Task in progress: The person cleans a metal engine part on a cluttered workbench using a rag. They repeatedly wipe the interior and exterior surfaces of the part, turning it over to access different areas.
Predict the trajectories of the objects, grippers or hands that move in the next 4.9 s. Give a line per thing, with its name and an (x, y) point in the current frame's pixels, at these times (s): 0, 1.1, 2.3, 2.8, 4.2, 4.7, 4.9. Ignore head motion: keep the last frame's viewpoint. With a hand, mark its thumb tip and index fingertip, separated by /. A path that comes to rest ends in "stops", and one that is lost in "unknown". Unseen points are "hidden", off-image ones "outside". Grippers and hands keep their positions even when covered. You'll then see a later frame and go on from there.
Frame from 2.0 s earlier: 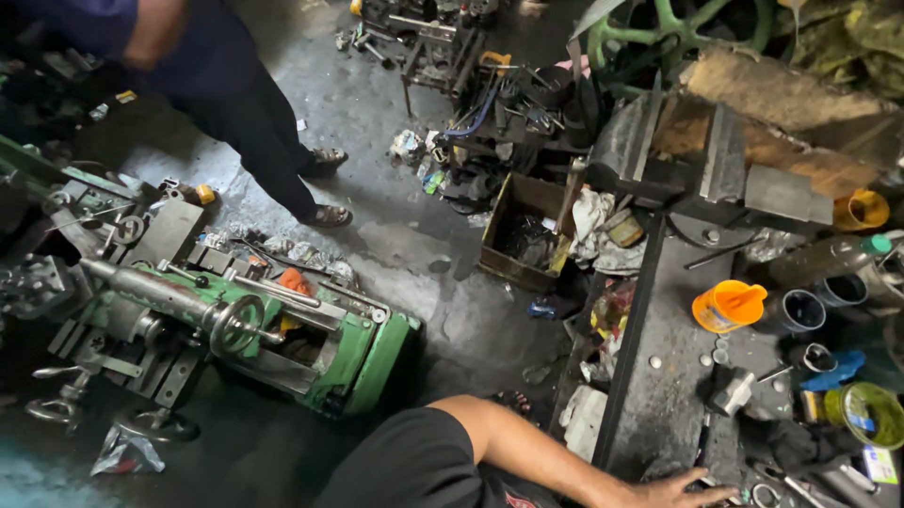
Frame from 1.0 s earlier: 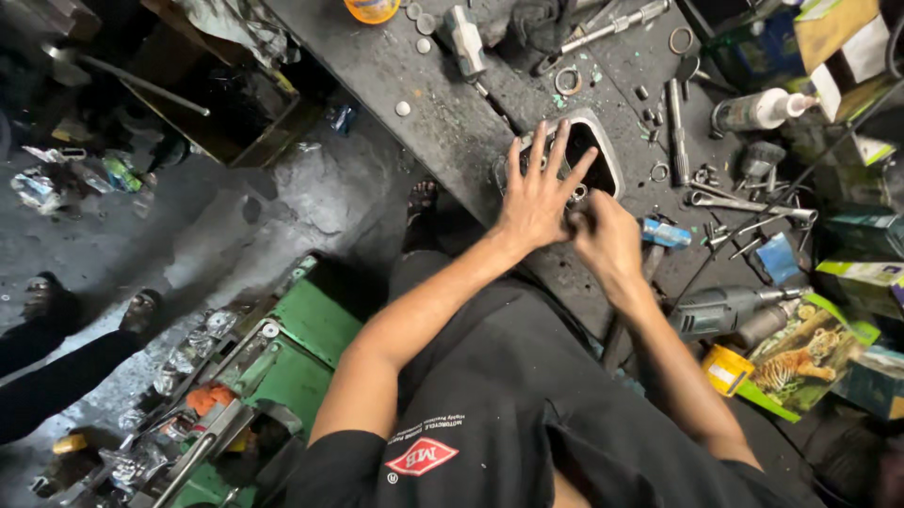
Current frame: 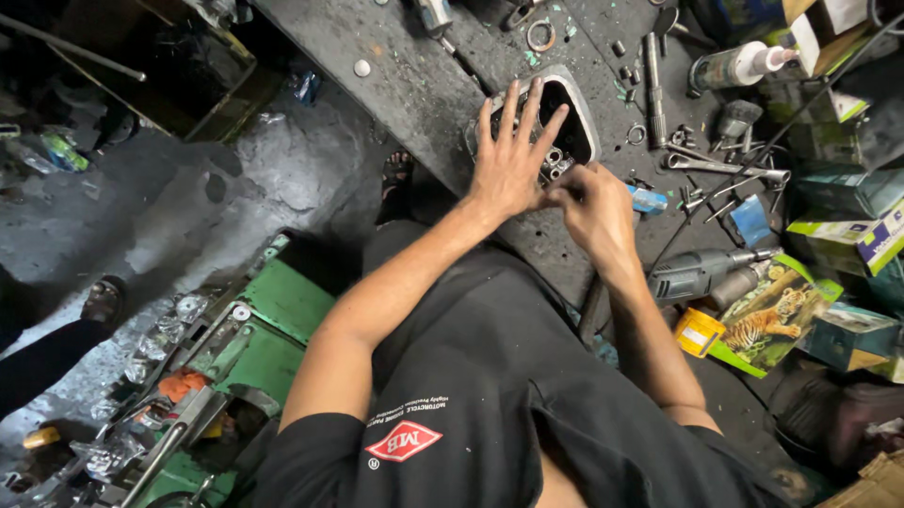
right hand: (550, 191)/(556, 185) (552, 187)/(556, 184) (557, 191)/(557, 181) (555, 190)/(554, 187) (556, 187)/(560, 181) (574, 189)/(580, 183) (552, 179)/(553, 174)

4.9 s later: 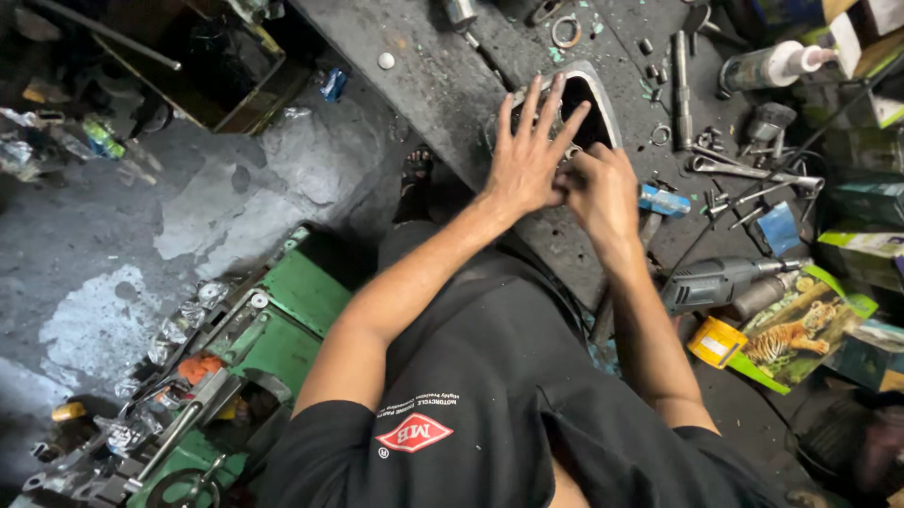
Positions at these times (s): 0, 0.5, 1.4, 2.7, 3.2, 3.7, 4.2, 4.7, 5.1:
right hand: (568, 177)/(570, 173) (576, 190)/(574, 182) (578, 191)/(573, 182) (578, 193)/(575, 185) (574, 188)/(575, 179) (571, 176)/(580, 172) (576, 186)/(576, 180) (578, 187)/(576, 179) (592, 203)/(583, 192)

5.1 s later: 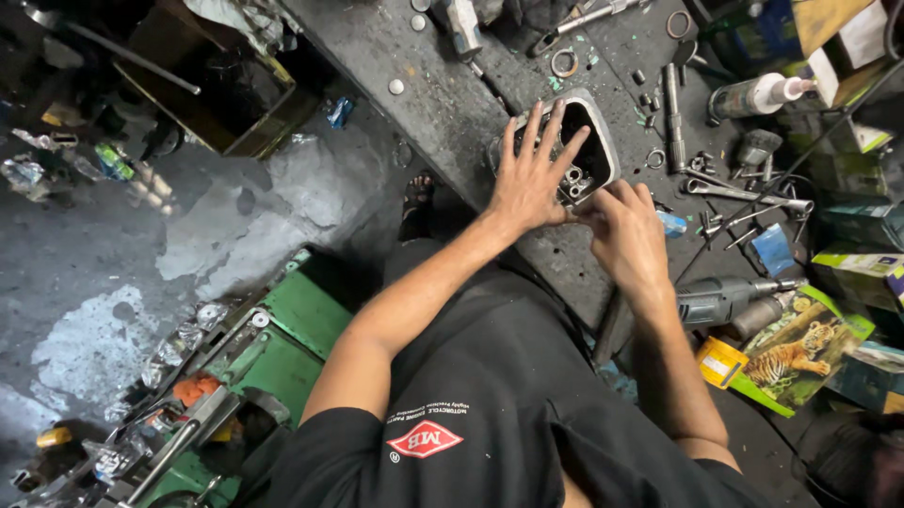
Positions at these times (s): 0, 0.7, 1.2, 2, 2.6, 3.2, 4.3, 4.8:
right hand: (595, 219)/(585, 209) (570, 203)/(568, 190) (581, 204)/(581, 197) (582, 200)/(587, 196) (571, 205)/(569, 194) (575, 207)/(571, 200) (580, 209)/(576, 198) (578, 206)/(579, 191)

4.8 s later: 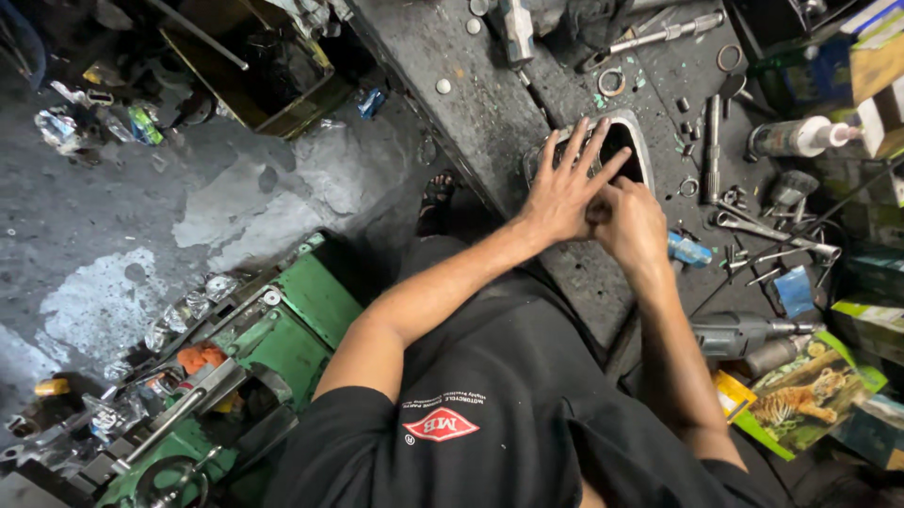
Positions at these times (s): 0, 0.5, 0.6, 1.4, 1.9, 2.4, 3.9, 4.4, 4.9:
dark grey rag: (590, 24) (590, 24) (590, 24) (590, 24) hidden hidden (643, 160) (651, 173) (666, 156)
thin metal rod tool: hidden (602, 228) hidden hidden hidden (605, 231) (704, 127) (706, 134) (688, 128)
aluminium engine cylinder head: (593, 165) (596, 164) (595, 160) (608, 158) (607, 157) (607, 157) (713, 215) stops
left hand: (606, 225)/(623, 147) (608, 220)/(626, 142) (603, 223)/(625, 145) (600, 220)/(617, 146) (602, 219)/(614, 147) (606, 233)/(621, 149) (644, 143)/(658, 153) (650, 136)/(659, 163) (666, 118)/(675, 159)
right hand: (606, 227)/(609, 213) (602, 237)/(604, 225) (598, 232)/(606, 216) (606, 228)/(603, 217) (600, 234)/(600, 225) (616, 237)/(609, 228) (698, 184)/(708, 173) (700, 204)/(708, 184) (695, 191)/(694, 171)

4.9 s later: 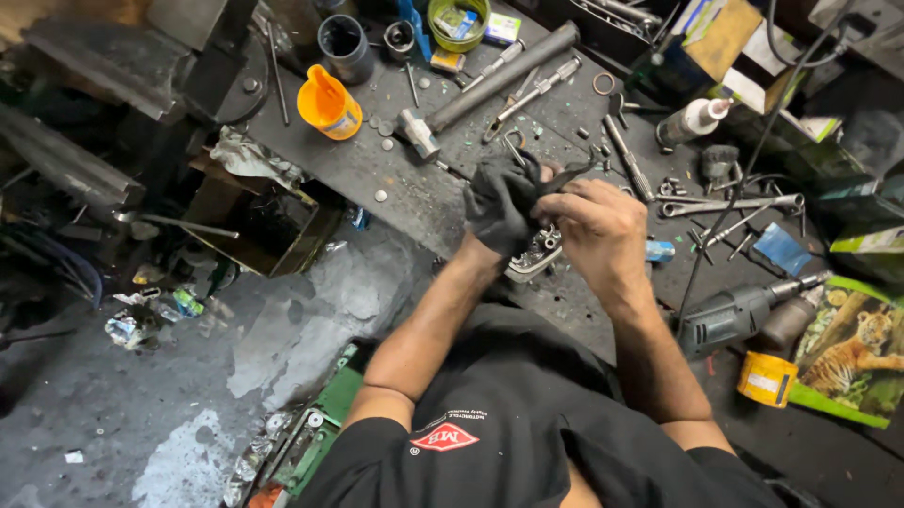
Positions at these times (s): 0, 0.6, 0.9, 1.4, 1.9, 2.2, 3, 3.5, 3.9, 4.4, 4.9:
dark grey rag: (503, 205) (453, 156) (478, 188) (501, 245) (461, 204) (440, 127) stops
thin metal rod tool: (528, 172) (522, 291) (574, 246) (533, 212) (558, 264) (583, 267) (555, 260) (542, 255) (539, 248) (541, 252) (544, 256)
aluminium engine cylinder head: (537, 246) (537, 246) (537, 246) (537, 246) (537, 246) (537, 246) (533, 217) (526, 215) (517, 218) (513, 224) (499, 214)
left hand: (515, 169)/(545, 193) (464, 146)/(462, 152) (481, 188)/(482, 188) (541, 236)/(553, 227) (495, 175)/(497, 173) (399, 123)/(368, 88) (538, 268)/(513, 196) (544, 271)/(520, 195) (544, 272)/(520, 194) (525, 260)/(518, 195) (542, 272)/(516, 196)
right hand: (564, 214)/(545, 203) (555, 317)/(566, 311) (591, 281)/(591, 288) (565, 252)/(548, 246) (572, 301)/(588, 288) (606, 271)/(597, 280) (568, 261)/(562, 269) (542, 260)/(541, 250) (542, 255)/(543, 248) (538, 248)/(555, 246) (544, 254)/(556, 245)

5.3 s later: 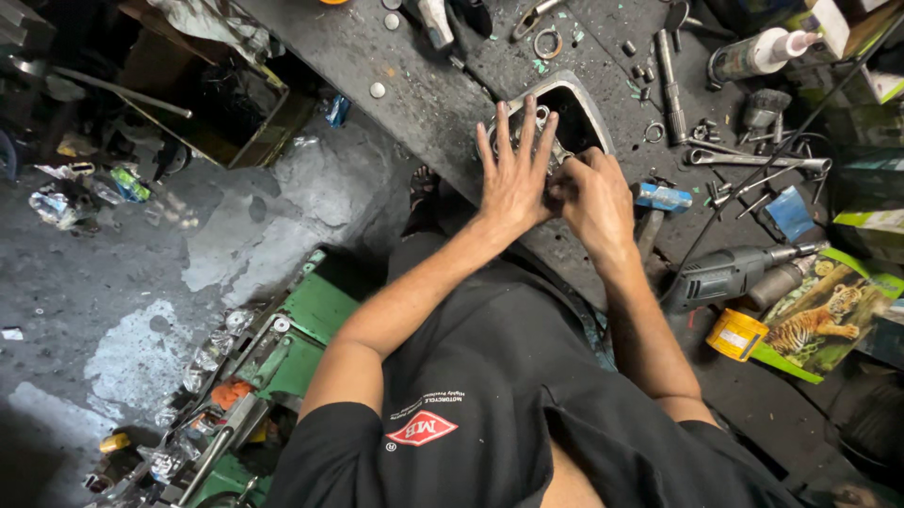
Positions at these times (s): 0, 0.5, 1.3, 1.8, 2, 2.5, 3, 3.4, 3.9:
aluminium engine cylinder head: (551, 137) (550, 134) (541, 145) (534, 149) (535, 153) (534, 156) (546, 158) (541, 157) (534, 155)
left hand: (559, 201)/(549, 109) (560, 205)/(551, 109) (549, 191)/(553, 110) (549, 190)/(553, 114) (561, 204)/(550, 116) (565, 212)/(552, 116) (552, 199)/(553, 116) (544, 197)/(551, 116) (542, 184)/(550, 116)
right hand: (559, 187)/(557, 176) (555, 184)/(564, 160) (565, 199)/(562, 188) (568, 193)/(567, 183) (571, 201)/(570, 191) (584, 210)/(575, 203) (560, 190)/(560, 179) (554, 195)/(560, 181) (550, 186)/(565, 171)

